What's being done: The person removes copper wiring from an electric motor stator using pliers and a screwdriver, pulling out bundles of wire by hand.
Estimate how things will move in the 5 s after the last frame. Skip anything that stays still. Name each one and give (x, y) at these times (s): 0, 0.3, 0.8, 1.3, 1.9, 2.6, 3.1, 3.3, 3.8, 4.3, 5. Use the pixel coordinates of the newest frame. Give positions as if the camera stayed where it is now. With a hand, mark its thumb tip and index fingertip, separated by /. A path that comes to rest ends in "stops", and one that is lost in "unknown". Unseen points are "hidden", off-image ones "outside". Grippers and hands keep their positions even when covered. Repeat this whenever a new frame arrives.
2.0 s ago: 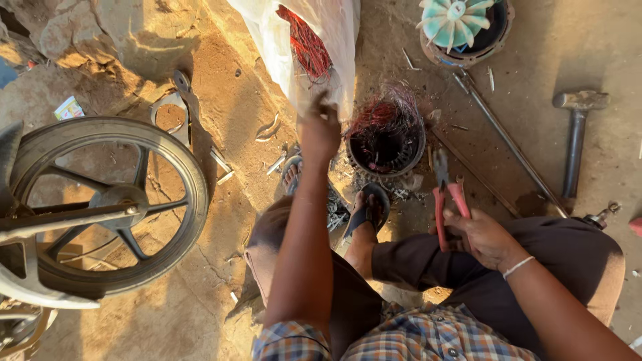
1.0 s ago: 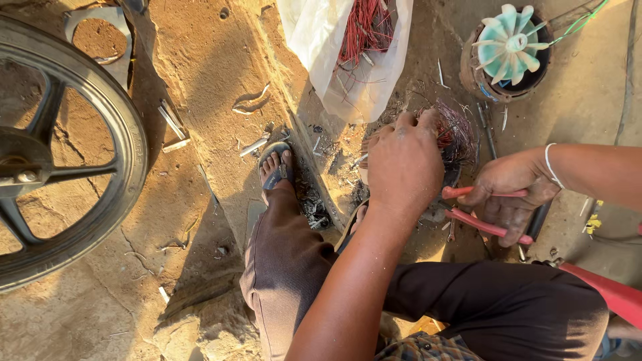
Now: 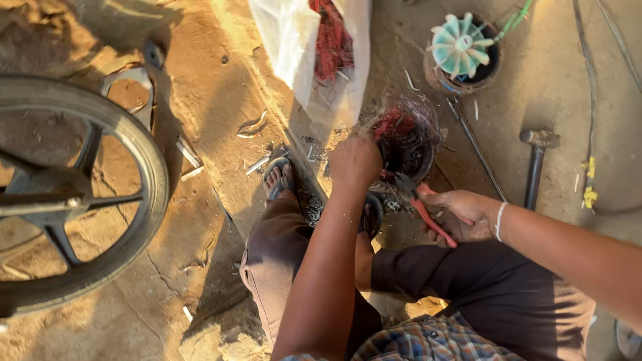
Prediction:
red-handled pliers: (418, 199) (418, 209) (425, 206) (413, 202) (405, 212) (413, 204) (419, 202) (408, 210) (406, 205) (410, 209) (421, 204)
motor stator with copper windings: (404, 143) (406, 155) (405, 148) (400, 149) (396, 155) (385, 150) (386, 150) (383, 156) (379, 151) (359, 161) (387, 158)
left hand: (364, 145)/(365, 139) (367, 142)/(365, 146) (362, 142)/(361, 145) (366, 146)/(364, 147) (364, 165)/(347, 149) (353, 162)/(338, 158) (361, 169)/(339, 164) (360, 169)/(339, 165) (352, 170)/(342, 168) (344, 173)/(340, 171) (366, 155)/(356, 158)
right hand: (423, 198)/(421, 214) (410, 222)/(413, 236) (424, 211)/(426, 229) (420, 199)/(410, 216) (394, 227)/(402, 235) (409, 208)/(413, 226) (415, 205)/(417, 221) (397, 230)/(407, 232) (399, 228)/(405, 226) (407, 207)/(411, 195) (424, 213)/(421, 228)

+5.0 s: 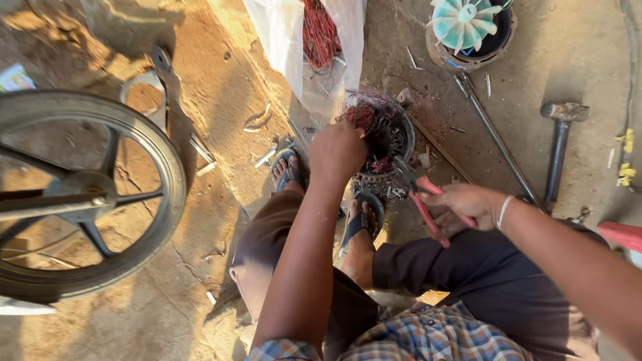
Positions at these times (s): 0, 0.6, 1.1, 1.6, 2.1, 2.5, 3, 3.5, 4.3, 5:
red-handled pliers: (419, 189) (420, 184) (414, 184) (407, 179) (421, 190) (439, 184) (442, 175) (440, 178) (411, 177) (411, 177)
motor stator with copper windings: (381, 143) (377, 136) (379, 130) (373, 127) (374, 120) (377, 128) (374, 134) (367, 134) (366, 118) (373, 136)
long flat metal rod: (441, 150) (441, 150) (441, 150) (441, 150) (441, 150) (441, 150) (441, 150) (441, 150) (437, 141) (511, 147)
left hand: (354, 142)/(347, 146) (360, 134)/(361, 137) (365, 166)/(348, 158) (353, 158)/(339, 148) (363, 172)/(365, 167) (386, 170)/(377, 158) (381, 157)/(376, 158) (372, 157)/(373, 153) (343, 103)/(345, 91) (352, 106)/(358, 91)
right hand: (422, 197)/(421, 213) (417, 187)/(426, 197) (411, 196)/(419, 204) (407, 191)/(416, 184) (423, 208)/(423, 208) (435, 188)/(423, 191) (434, 183)/(423, 189) (425, 186)/(422, 194) (450, 146)/(457, 144) (472, 156)/(460, 146)

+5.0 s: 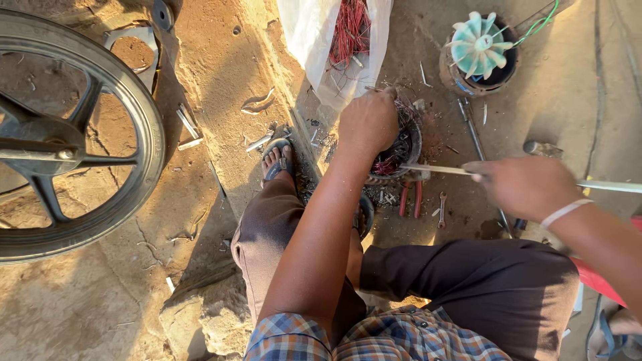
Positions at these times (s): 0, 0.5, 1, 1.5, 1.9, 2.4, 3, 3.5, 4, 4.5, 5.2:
motor stator with copper windings: (395, 143) (394, 140) (391, 133) (388, 133) (386, 129) (378, 142) (380, 144) (392, 153) (397, 154) (395, 154) (381, 158)
long flat metal rod: (532, 178) (523, 221) (466, 260) (456, 243) (523, 209) (463, 272) (513, 218) (541, 212) (552, 230) (528, 242) (531, 228)
left hand: (382, 109)/(389, 96) (385, 106)/(388, 102) (371, 121)/(375, 91) (365, 121)/(370, 91) (356, 116)/(356, 94) (367, 93)/(358, 89) (346, 115)/(349, 111) (352, 130)/(351, 133) (355, 129)/(353, 132) (359, 117)/(353, 119) (334, 115)/(336, 128)
right hand: (486, 180)/(472, 170) (459, 195)/(454, 185) (430, 217)/(431, 204) (418, 209)/(416, 197) (441, 187)/(443, 183) (433, 238)/(427, 229) (434, 196)/(432, 193) (490, 204)/(492, 201) (497, 210)/(500, 216) (493, 232)/(498, 233) (492, 224)/(497, 223)

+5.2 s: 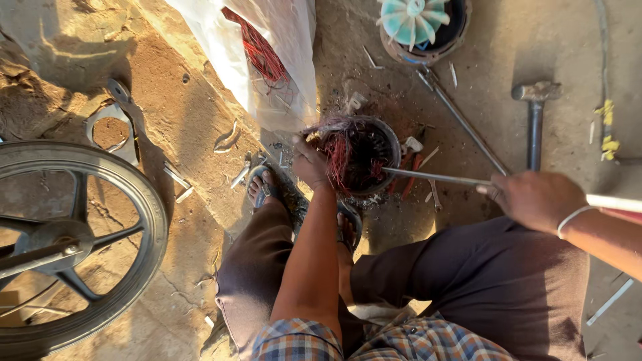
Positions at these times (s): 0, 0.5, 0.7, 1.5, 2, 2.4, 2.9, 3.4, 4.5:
long flat metal rod: (527, 190) (542, 198) (544, 200) (547, 196) (543, 209) (530, 202) (532, 211) (536, 196) (522, 205)
left hand: (295, 136)/(309, 142) (291, 133)/(312, 149) (292, 134)/(315, 156) (287, 136)/(303, 145) (287, 134)/(311, 158) (290, 131)/(310, 149) (294, 129)/(310, 144) (288, 131)/(312, 152) (296, 129)/(315, 145)
right hand: (488, 193)/(499, 188) (509, 200)/(517, 207) (508, 207)/(519, 210) (490, 200)/(497, 200) (509, 216)/(520, 212) (494, 202)/(539, 225) (496, 205)/(525, 220) (501, 201)/(527, 214) (499, 212)/(514, 210)

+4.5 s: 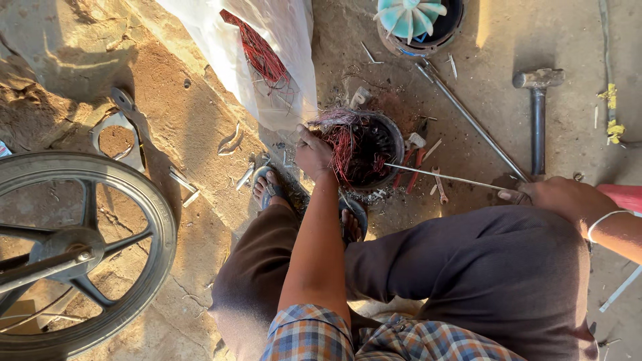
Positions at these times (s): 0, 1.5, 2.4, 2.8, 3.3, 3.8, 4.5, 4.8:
red-handled pliers: (412, 161) (412, 161) (433, 185) (406, 192) (411, 182) (405, 189) (411, 174) (404, 188)
motor stator with copper windings: (363, 150) (354, 152) (350, 149) (324, 180) (352, 154) (364, 150) (357, 140) (350, 140)
long flat metal rod: (530, 194) (489, 147) (487, 157) stops
left hand: (298, 124)/(318, 140) (285, 129)/(300, 145) (286, 104)/(285, 96) (280, 108)/(281, 102) (324, 125)/(325, 117) (329, 104)/(327, 100) (346, 116)/(324, 103) (332, 117)/(318, 103)
right hand: (505, 201)/(521, 199) (453, 158)/(452, 134) (447, 190)/(446, 200) (418, 193)/(424, 210) (426, 185)/(429, 202) (418, 200)/(425, 210) (417, 199)/(428, 203) (413, 210)/(421, 190)

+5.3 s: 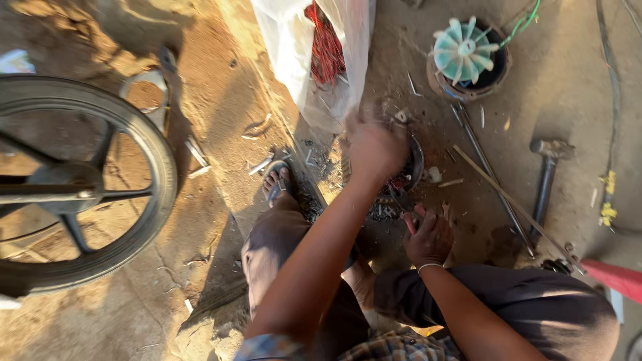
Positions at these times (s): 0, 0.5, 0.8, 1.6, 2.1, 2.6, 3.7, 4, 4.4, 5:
red-handled pliers: (409, 217) (405, 203) (408, 226) (403, 208) (409, 205) (390, 216) (400, 211) (404, 214) (417, 219) (407, 220)
motor stator with copper windings: (395, 163) (393, 152) (393, 161) (378, 162) (383, 158) (370, 155) (380, 157) (365, 157) stops
small white insulation strip: hidden hidden hidden hidden hidden hidden (384, 163) (387, 165) (382, 143) (409, 149)
left hand: (392, 122)/(374, 98) (396, 137)/(410, 114) (395, 135)/(409, 105) (408, 130)/(414, 107) (398, 131)/(408, 112) (402, 183)/(415, 158) (386, 172)/(381, 161) (391, 168)/(375, 174) (391, 147)/(387, 163) (421, 164)/(411, 163)
right hand: (410, 223)/(427, 208) (414, 221)/(421, 200) (419, 252)/(408, 244) (424, 230)/(394, 222) (411, 225)/(407, 210) (382, 220)/(390, 216) (389, 218)/(385, 227) (394, 225)/(391, 231) (422, 241)/(433, 208) (411, 240)/(421, 212)

